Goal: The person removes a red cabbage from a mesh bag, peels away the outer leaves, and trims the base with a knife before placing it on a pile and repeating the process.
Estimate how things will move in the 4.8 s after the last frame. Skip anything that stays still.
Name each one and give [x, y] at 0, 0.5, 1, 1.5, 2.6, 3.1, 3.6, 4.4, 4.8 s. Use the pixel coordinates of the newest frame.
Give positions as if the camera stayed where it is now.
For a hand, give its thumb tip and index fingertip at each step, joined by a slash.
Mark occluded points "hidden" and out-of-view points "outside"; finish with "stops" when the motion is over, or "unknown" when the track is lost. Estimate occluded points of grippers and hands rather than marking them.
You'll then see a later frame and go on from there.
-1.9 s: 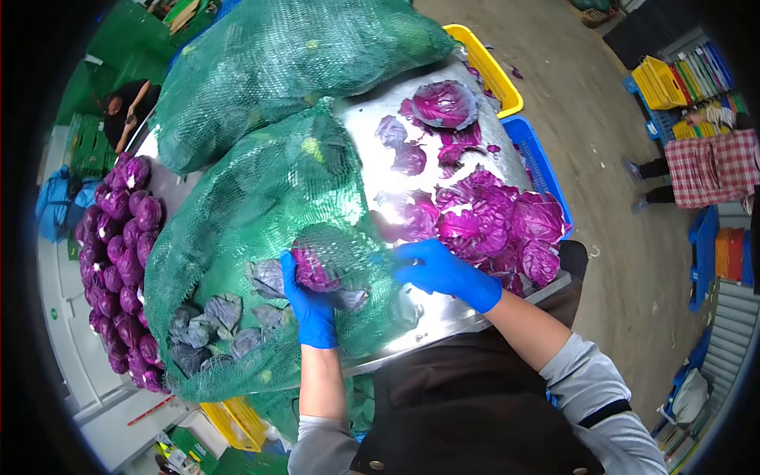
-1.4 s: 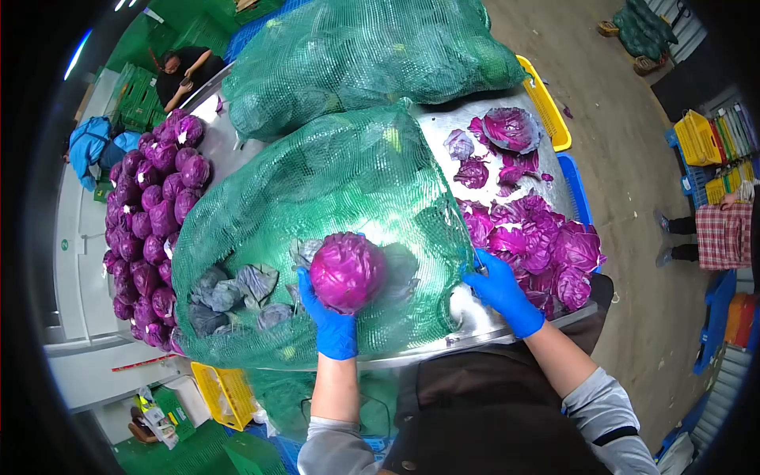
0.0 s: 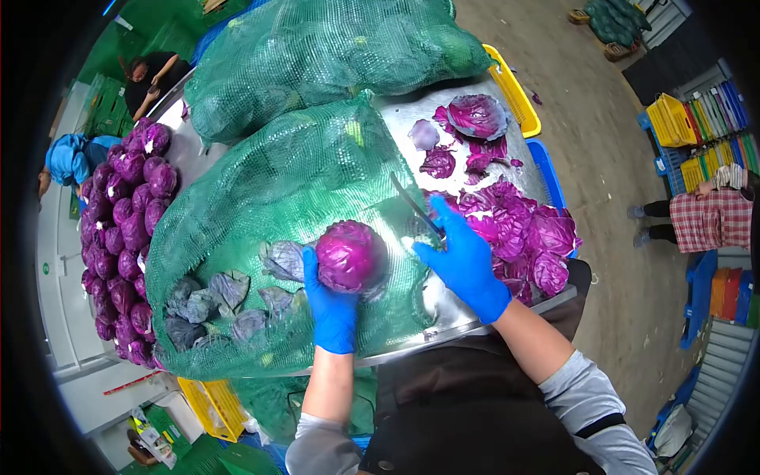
peeled red cabbage: [350, 258] [353, 241] [309, 260] [359, 246] [356, 254] [350, 258] [300, 262] [164, 220] [159, 216]
knife: [418, 210] [388, 251] [432, 232] [389, 250] [380, 222] [463, 208] hidden hidden hidden
left hand: [304, 250]/[330, 232] [321, 234]/[343, 220] [281, 269]/[297, 241] [327, 245]/[359, 224] [335, 248]/[358, 230] [336, 257]/[357, 239] [280, 260]/[287, 238] [128, 250]/[140, 221] [97, 233]/[106, 202]
right hand: [419, 245]/[435, 204] [417, 263]/[401, 232] [429, 256]/[422, 231] [410, 264]/[397, 237] [382, 263]/[391, 216] [443, 226]/[459, 196] [464, 239]/[461, 232] [457, 249]/[453, 239] [447, 257]/[445, 251]

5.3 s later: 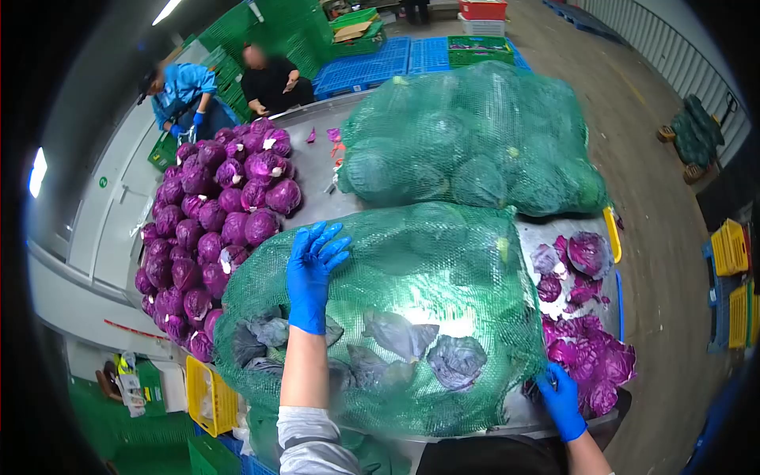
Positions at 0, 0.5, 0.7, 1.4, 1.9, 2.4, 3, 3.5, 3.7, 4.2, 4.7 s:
red cabbage with grey outer leaves: [337, 376] [333, 379] [332, 379] [327, 382] [327, 371] [475, 338] [558, 345] [576, 342] [578, 341] [575, 344] [564, 345]
knife: hidden [542, 383] [548, 383] [569, 380] [573, 375] [553, 398] [593, 375] [585, 387] [592, 383] [605, 374] [618, 365]
heap of purple cabbage leaves: [590, 359] [587, 367] [608, 352] hidden hidden [617, 340] stops
left hand: [303, 234]/[325, 225] [467, 291]/[469, 274] [495, 326]/[493, 310] [322, 389]/[317, 395] [339, 379]/[321, 361] [485, 359]/[463, 307] [567, 365]/[556, 328] [591, 352]/[572, 325] [593, 347]/[573, 327] [590, 345]/[571, 327] [576, 365]/[559, 335]
right hand: [539, 379]/[544, 367] [536, 402]/[536, 390] [567, 381]/[566, 369] [561, 387]/[558, 379] [564, 388]/[560, 380] [543, 403]/[561, 373] [584, 383]/[589, 377] [579, 397]/[580, 391] [574, 389]/[574, 383] [570, 367]/[572, 359] [606, 373]/[608, 364]

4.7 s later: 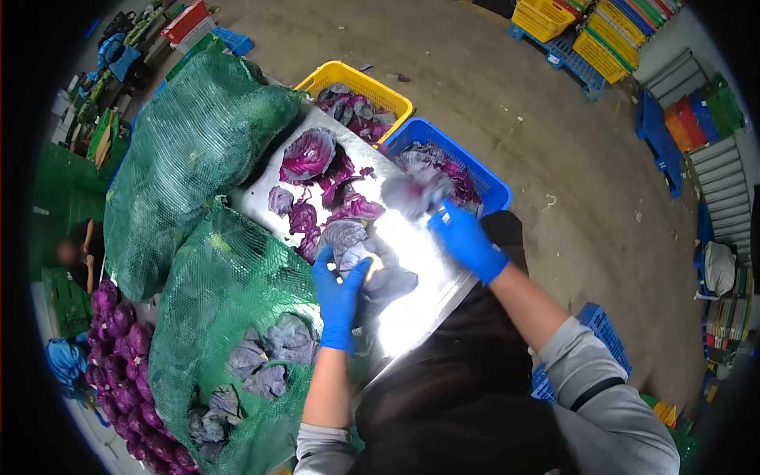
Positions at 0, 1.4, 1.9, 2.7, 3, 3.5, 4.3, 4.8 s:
red cabbage with grey outer leaves: [349, 252] [358, 260] [362, 262] [370, 266] [369, 258] [367, 254] [375, 259] [386, 256]
knife: [437, 211] [349, 239] hidden hidden hidden [405, 232] [384, 236] hidden
left hand: [367, 263]/[334, 250] [394, 270]/[340, 228] [386, 275]/[330, 243] [383, 285]/[336, 246] [380, 276]/[336, 244] [366, 258]/[333, 235] [398, 267]/[366, 243] [411, 265]/[376, 242]
right hand: [430, 229]/[426, 220] [372, 255]/[363, 235] [395, 227]/[403, 211] [412, 212]/[416, 209] [386, 260]/[390, 225] [407, 263]/[402, 259] [400, 258]/[396, 235] [403, 245]/[397, 233]

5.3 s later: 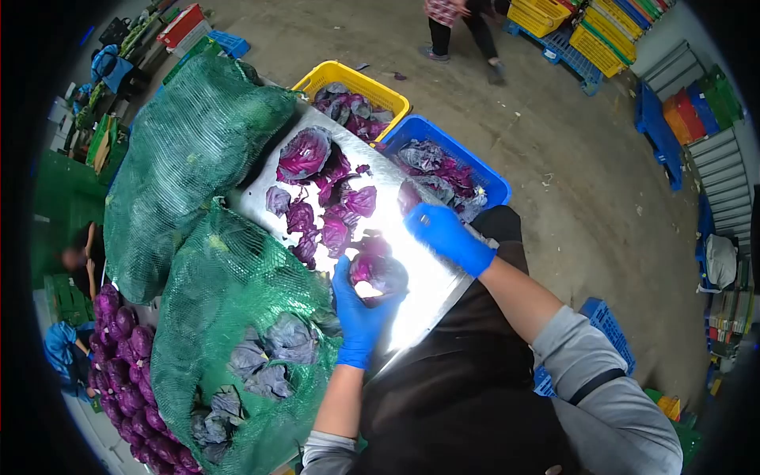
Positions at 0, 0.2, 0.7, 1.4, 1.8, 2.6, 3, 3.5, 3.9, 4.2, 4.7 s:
red cabbage with grey outer leaves: [378, 274] [378, 272] [367, 278] [371, 269] [380, 269] [382, 280] [373, 278] [379, 281] [391, 283] [372, 287] [327, 284]
knife: hidden hidden [345, 256] [385, 245] [377, 253] hidden hidden hidden [362, 264] [430, 258] [354, 254]
left hand: [405, 295]/[355, 254] [396, 289]/[358, 261] [396, 290]/[352, 260] [387, 290]/[341, 250] [406, 276]/[370, 237] [404, 304]/[354, 255] [394, 301]/[348, 255] [394, 311]/[356, 253] [419, 298]/[374, 256] [392, 314]/[352, 264] [345, 308]/[298, 264]
right hand: [403, 234]/[405, 225] [379, 254]/[382, 241] [377, 283]/[367, 255] [388, 260]/[386, 235] [404, 266]/[401, 236] [399, 223]/[399, 221] [387, 281]/[382, 256] [419, 248]/[412, 229] [395, 271]/[398, 266] [409, 236]/[410, 246] [358, 274]/[356, 253]

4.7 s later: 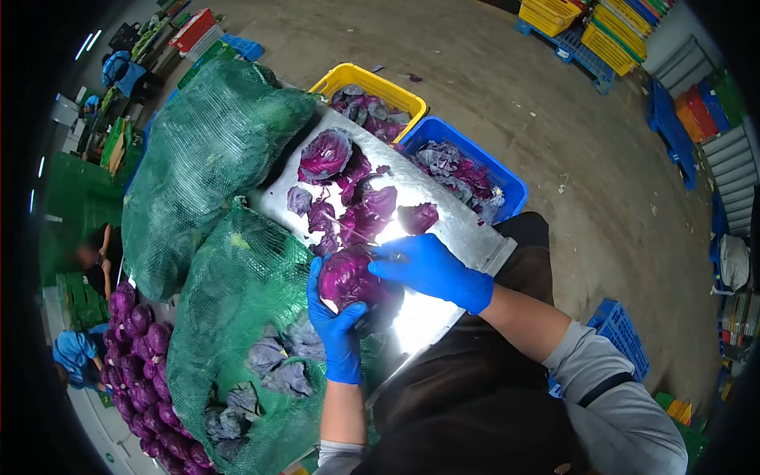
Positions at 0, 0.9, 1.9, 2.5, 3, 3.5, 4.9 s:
red cabbage with grey outer leaves: [350, 280] [302, 294] [340, 356] [384, 239] [378, 235] [360, 263] [339, 300]
knife: [378, 252] [357, 198] [382, 228] hidden hidden [399, 164] [381, 175]
left hand: [368, 304]/[322, 262] [266, 317]/[291, 277] [311, 385]/[309, 331] [404, 238]/[347, 229] [405, 243]/[353, 232] [399, 267]/[331, 259] [303, 325]/[317, 286]
right hand: [381, 271]/[379, 251] [369, 225]/[366, 206] [381, 250]/[381, 251] [415, 232]/[408, 206] [394, 226]/[388, 210] [388, 202]/[397, 188] [401, 189]/[406, 183]

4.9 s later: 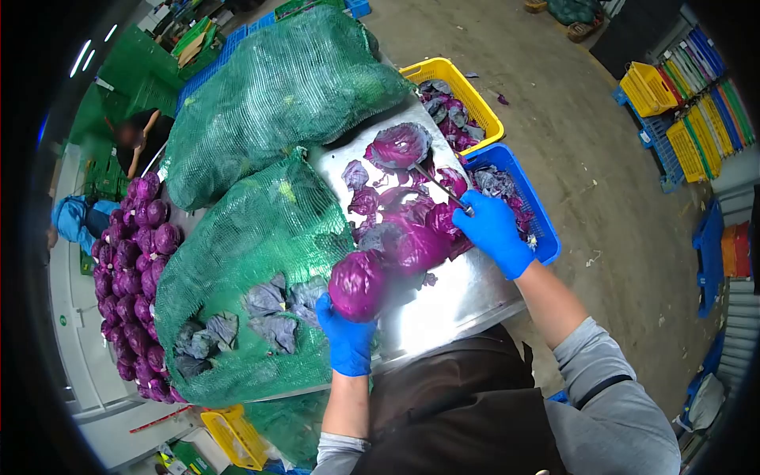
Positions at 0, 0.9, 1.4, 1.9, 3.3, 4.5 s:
red cabbage with grey outer leaves: [360, 286] [363, 327] [373, 318] [373, 314] [367, 336] [358, 305]
knife: [446, 192] [351, 286] [380, 274] [424, 277] [367, 306] [396, 274]
left hand: [319, 295]/[345, 264] [324, 308]/[362, 290] [342, 296]/[372, 290] [399, 313]/[392, 288] [407, 322]/[403, 302] [322, 300]/[351, 264]
right hand: [459, 213]/[465, 209] [384, 317]/[366, 294] [400, 301]/[393, 290] [429, 288]/[425, 276] [396, 328]/[377, 309] [393, 297]/[392, 282]

